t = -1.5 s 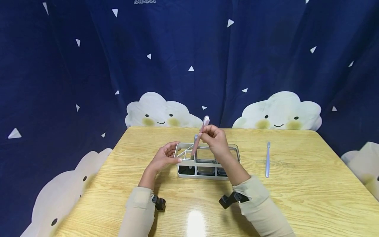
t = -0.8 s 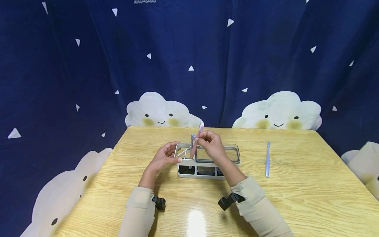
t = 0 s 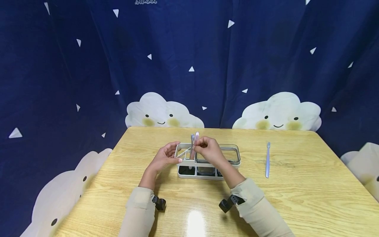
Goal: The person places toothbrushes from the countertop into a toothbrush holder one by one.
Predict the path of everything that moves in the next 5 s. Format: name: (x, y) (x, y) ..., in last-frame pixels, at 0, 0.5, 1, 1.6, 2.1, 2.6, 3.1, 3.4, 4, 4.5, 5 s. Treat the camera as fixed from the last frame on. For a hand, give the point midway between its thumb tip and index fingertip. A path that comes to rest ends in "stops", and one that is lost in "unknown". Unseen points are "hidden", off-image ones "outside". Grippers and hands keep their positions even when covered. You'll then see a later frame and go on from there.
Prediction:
pink toothbrush: (194, 150) (193, 152) (193, 154) (194, 158) stops
right hand: (196, 147) (196, 150) (196, 151) (205, 148) (212, 151) (224, 152) (233, 150) (239, 151) (253, 150) (262, 150) (267, 152)

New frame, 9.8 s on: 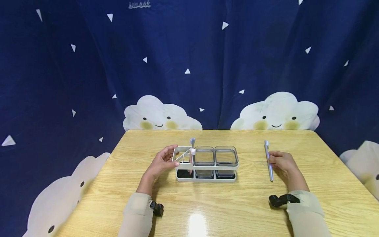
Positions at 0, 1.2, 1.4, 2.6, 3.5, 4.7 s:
lavender toothbrush: (269, 161) (266, 158) (266, 157) (266, 152) (259, 148) (244, 139)
right hand: (270, 156) (267, 153) (267, 153) (266, 146) (259, 144) (244, 138)

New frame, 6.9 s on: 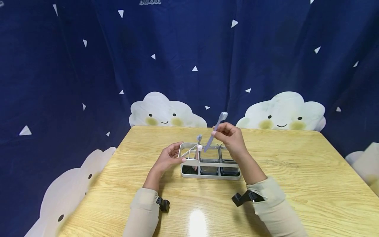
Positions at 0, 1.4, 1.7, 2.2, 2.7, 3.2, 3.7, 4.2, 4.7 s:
lavender toothbrush: (214, 132) (200, 141) (198, 146) (197, 150) (197, 153) stops
right hand: (216, 132) (201, 141) (200, 144) (199, 149) (199, 152) (199, 152) (198, 152) (201, 152) (206, 151)

